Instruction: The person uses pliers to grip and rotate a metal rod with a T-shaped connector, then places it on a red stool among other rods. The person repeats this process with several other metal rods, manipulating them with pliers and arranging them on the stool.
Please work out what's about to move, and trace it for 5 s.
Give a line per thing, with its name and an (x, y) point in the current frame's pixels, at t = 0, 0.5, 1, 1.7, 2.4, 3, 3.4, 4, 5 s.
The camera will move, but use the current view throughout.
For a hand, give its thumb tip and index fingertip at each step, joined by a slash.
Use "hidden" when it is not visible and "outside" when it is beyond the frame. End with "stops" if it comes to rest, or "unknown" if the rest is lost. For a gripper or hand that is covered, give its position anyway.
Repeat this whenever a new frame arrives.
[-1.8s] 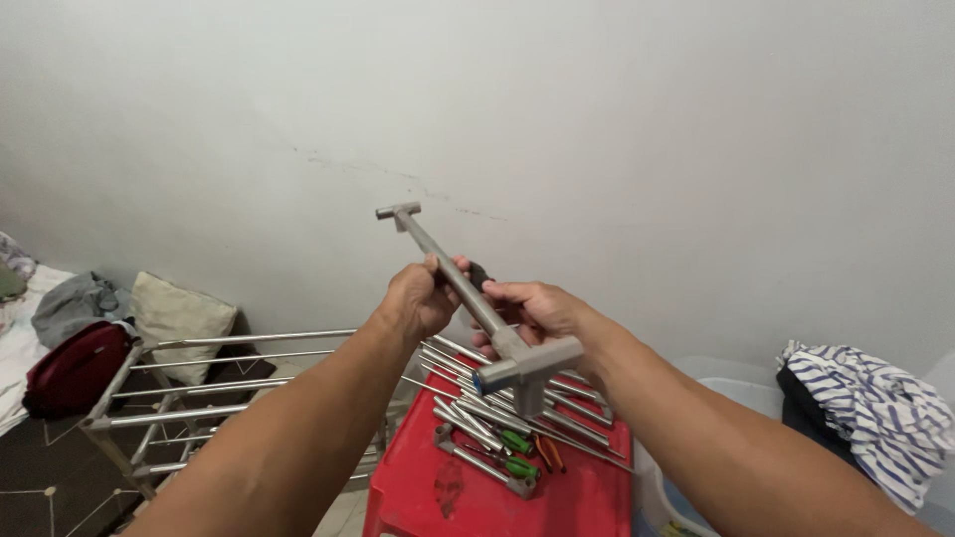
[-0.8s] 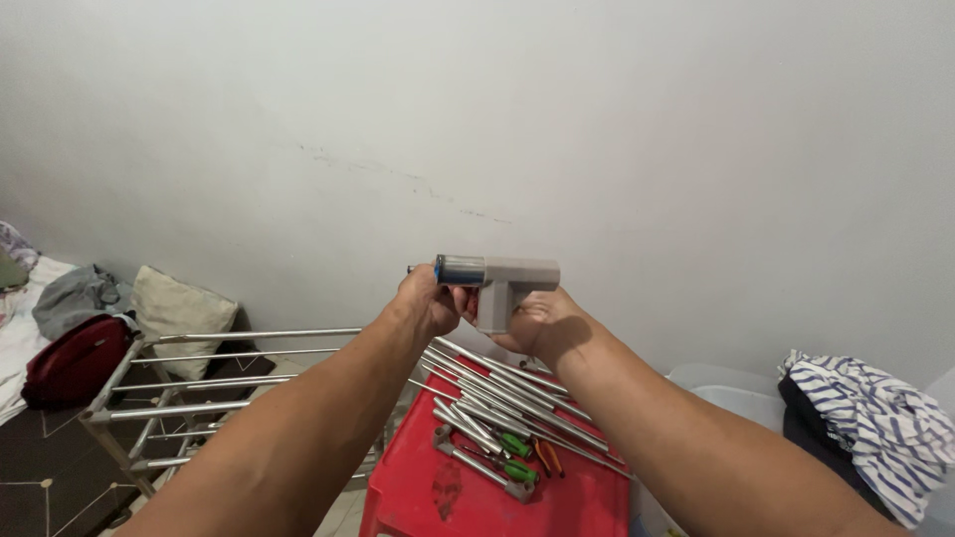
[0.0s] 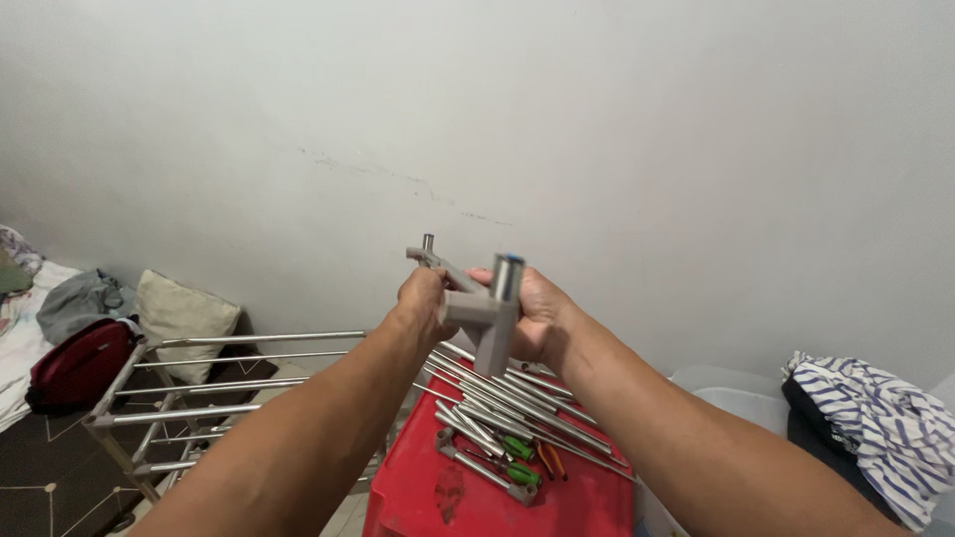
metal rod with plastic end connectors: (454, 277) (463, 285) (435, 267) (415, 267) (492, 270) (483, 288) (487, 288) (493, 285) (501, 296)
red-handled pliers: (487, 289) (493, 292) (500, 296) (521, 321) (503, 328) (544, 315) (535, 321) (531, 323) (534, 335)
left hand: (438, 270)/(453, 274) (445, 267)/(453, 270) (435, 260)/(448, 268) (395, 243)/(412, 252) (499, 234)/(504, 249) (501, 298)/(502, 295) (497, 285)/(500, 285) (506, 283)/(502, 303) (521, 307)/(505, 327)
right hand: (478, 270)/(463, 283) (483, 263)/(489, 273) (492, 296)/(481, 308) (524, 342)/(519, 337) (470, 342)/(481, 338) (551, 374)/(525, 327) (546, 384)/(514, 326) (549, 387)/(512, 327) (545, 388)/(513, 344)

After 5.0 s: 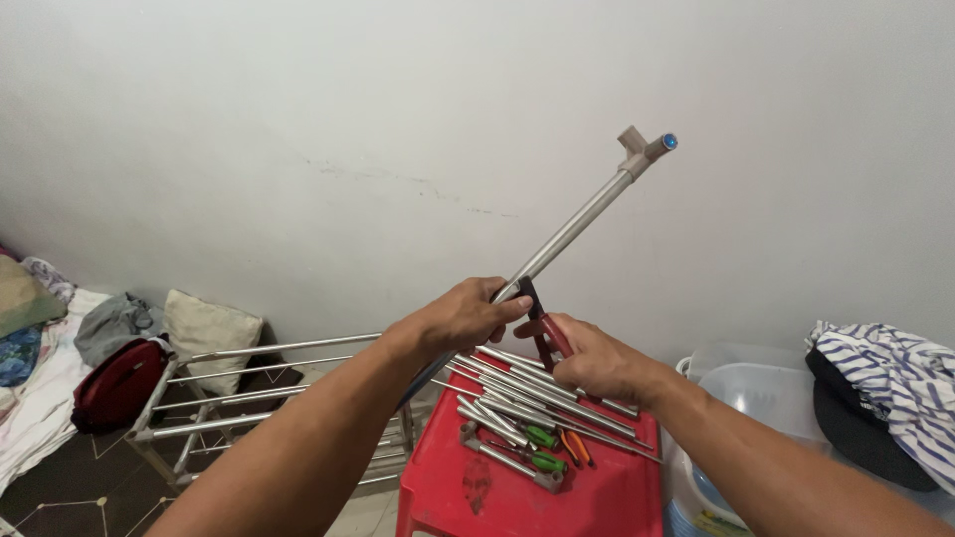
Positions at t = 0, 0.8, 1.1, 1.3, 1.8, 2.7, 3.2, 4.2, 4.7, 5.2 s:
metal rod with plastic end connectors: (509, 291) (509, 297) (510, 300) (510, 306) (515, 309) (508, 290) (502, 302) (497, 312) stops
red-handled pliers: (545, 327) (541, 336) (541, 338) (539, 346) (537, 355) (543, 332) (540, 339) (537, 350) stops
left hand: (529, 299)/(515, 321) (539, 313)/(503, 333) (541, 318)/(498, 338) (546, 326)/(503, 348) (550, 322)/(521, 337) (509, 291)/(514, 297) (516, 303)/(498, 307) (508, 316)/(491, 314) (513, 318)/(493, 320) (506, 312)/(493, 331)
right hand: (559, 378)/(525, 337) (547, 387)/(523, 350) (543, 392)/(525, 358) (553, 394)/(522, 359) (549, 413)/(514, 368) (563, 398)/(521, 338) (559, 400)/(513, 362) (561, 409)/(511, 368) (556, 408)/(510, 372) (551, 408)/(508, 365)

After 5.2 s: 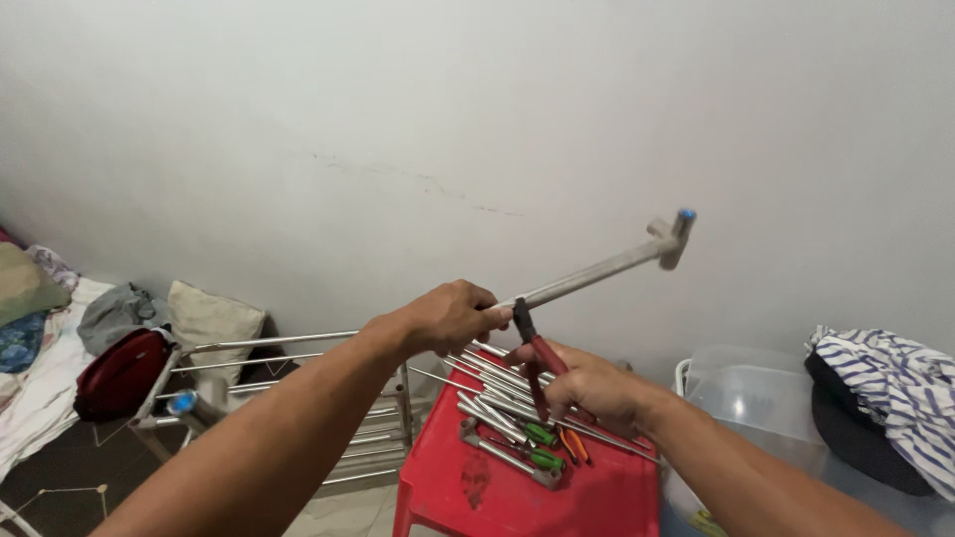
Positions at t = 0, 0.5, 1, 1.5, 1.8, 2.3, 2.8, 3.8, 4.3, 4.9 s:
red-handled pliers: (537, 349) (556, 332) (546, 329) (547, 333) (549, 333) (550, 334) (546, 343) (544, 346) (554, 340) (556, 344)
left hand: (508, 310)/(494, 329) (496, 292)/(503, 308) (502, 283)/(504, 318) (513, 294)/(517, 319) (513, 298)/(518, 322) (525, 294)/(520, 324) (523, 305)/(517, 333) (517, 311)/(504, 336) (522, 306)/(498, 316) (520, 307)/(502, 314)
right hand: (551, 406)/(508, 363) (570, 396)/(528, 344) (560, 397)/(519, 344) (558, 398)/(515, 343) (564, 401)/(523, 339) (571, 400)/(523, 353) (573, 405)/(524, 366) (563, 405)/(517, 371) (568, 401)/(523, 359) (569, 404)/(524, 364)

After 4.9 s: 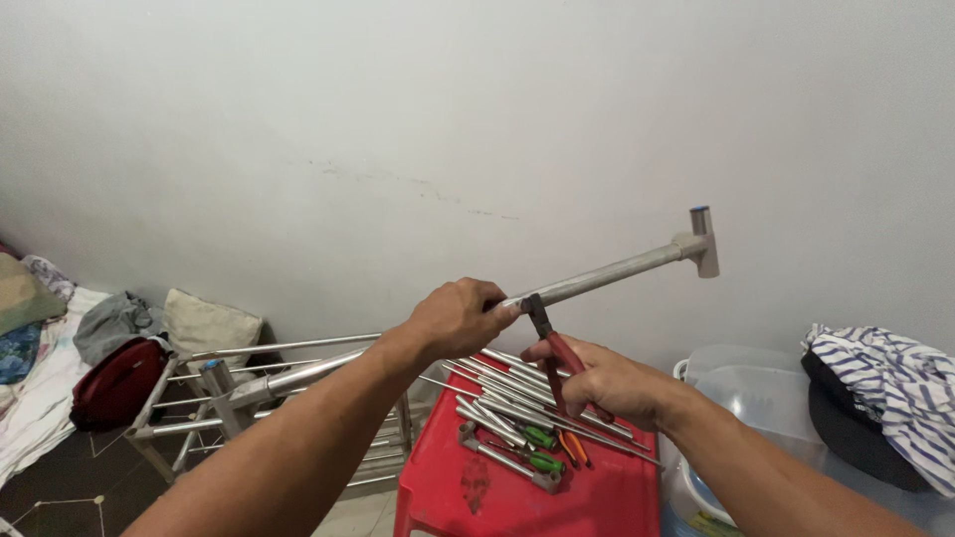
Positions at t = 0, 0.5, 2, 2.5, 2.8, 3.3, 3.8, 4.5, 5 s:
metal rod with plastic end connectors: (504, 307) (504, 305) (503, 320) (506, 322) (499, 275) (435, 247) (442, 267) (461, 265) (456, 272)
red-handled pliers: (554, 345) (547, 345) (545, 354) (546, 353) (564, 345) (587, 306) (565, 308) (571, 302) (572, 297)
left hand: (517, 308)/(500, 315) (522, 310)/(505, 306) (515, 325)/(509, 310) (519, 322)/(511, 311) (501, 283)/(497, 281) (436, 231)/(438, 234) (449, 266)/(443, 255) (464, 269)/(464, 248) (456, 265)/(455, 266)
right hand: (567, 405)/(522, 365) (562, 402)/(524, 366) (558, 410)/(517, 379) (560, 409)/(519, 383) (549, 395)/(533, 366) (566, 310)/(569, 325) (552, 331)/(558, 335) (551, 347)/(568, 323) (560, 340)/(574, 320)

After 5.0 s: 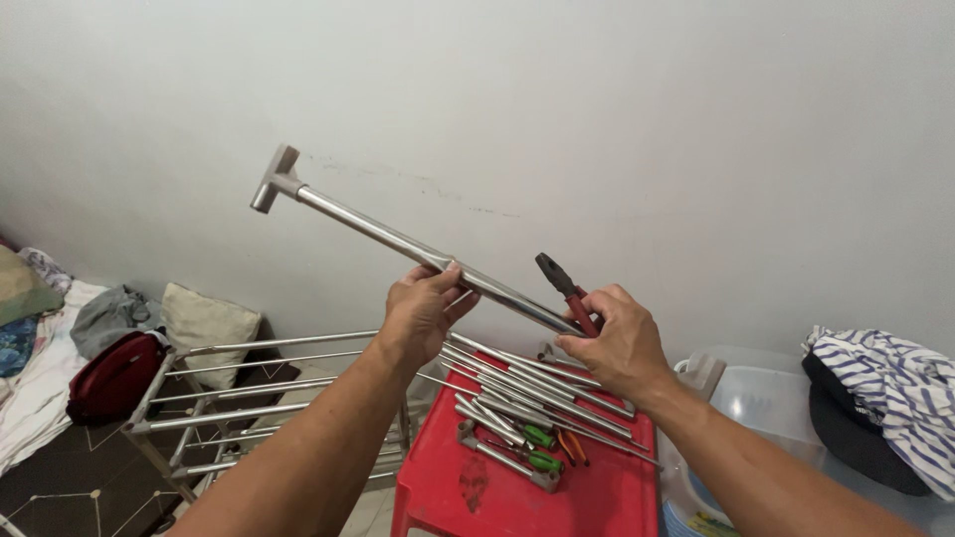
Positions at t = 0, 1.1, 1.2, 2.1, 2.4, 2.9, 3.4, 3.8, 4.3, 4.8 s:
metal rod with plastic end connectors: (455, 272) (455, 279) (455, 281) (463, 298) (462, 296) (475, 316) (480, 334) (477, 336) (475, 325) (464, 299)
red-handled pliers: (571, 297) (571, 299) (570, 300) (580, 312) (568, 310) (544, 301) (538, 306) (540, 306) (579, 260) (547, 336)
left hand: (455, 265)/(454, 265) (418, 256)/(413, 245) (416, 258)/(414, 245) (332, 243)/(339, 243) (397, 265)/(400, 265) (530, 329)/(503, 312) (528, 334)/(500, 344) (530, 333)/(503, 340) (503, 313)/(491, 325) (498, 284)/(482, 293)
right hand: (559, 340)/(573, 320) (557, 342)/(574, 319) (556, 341)/(574, 321) (568, 354)/(583, 329) (558, 350)/(574, 328) (548, 346)/(562, 322) (547, 351)/(557, 323) (547, 351)/(557, 323) (593, 309)/(569, 284) (556, 387)/(523, 346)

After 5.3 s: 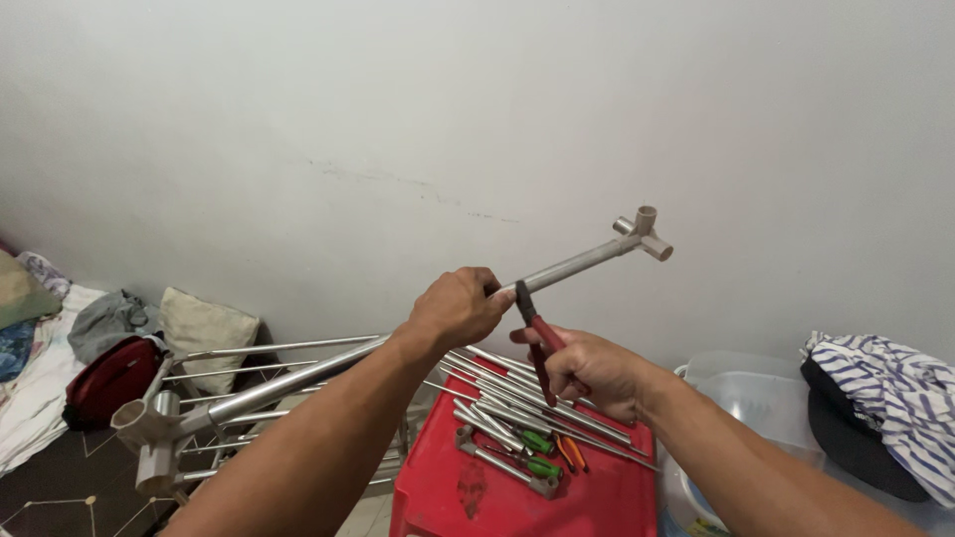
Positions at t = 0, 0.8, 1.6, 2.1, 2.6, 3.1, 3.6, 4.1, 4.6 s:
metal rod with plastic end connectors: (472, 306) (470, 304) (479, 315) (477, 319) (479, 322) (466, 331) (479, 324) (477, 312) (482, 317)
red-handled pliers: (539, 331) (539, 331) (543, 335) (541, 346) (545, 347) (566, 332) (570, 330) (559, 328) (570, 315)
left hand: (512, 292)/(495, 295) (513, 290)/(496, 297) (509, 302)/(500, 309) (517, 310)/(504, 318) (521, 313)/(507, 316) (492, 302)/(482, 347) (507, 322)/(503, 320) (501, 301)/(497, 305) (497, 304)/(504, 323)
right hand: (554, 387)/(515, 342) (560, 380)/(515, 347) (564, 389)/(522, 350) (562, 402)/(514, 368) (565, 400)/(518, 371) (582, 383)/(536, 347) (586, 380)/(545, 346) (575, 386)/(533, 343) (584, 373)/(544, 325)

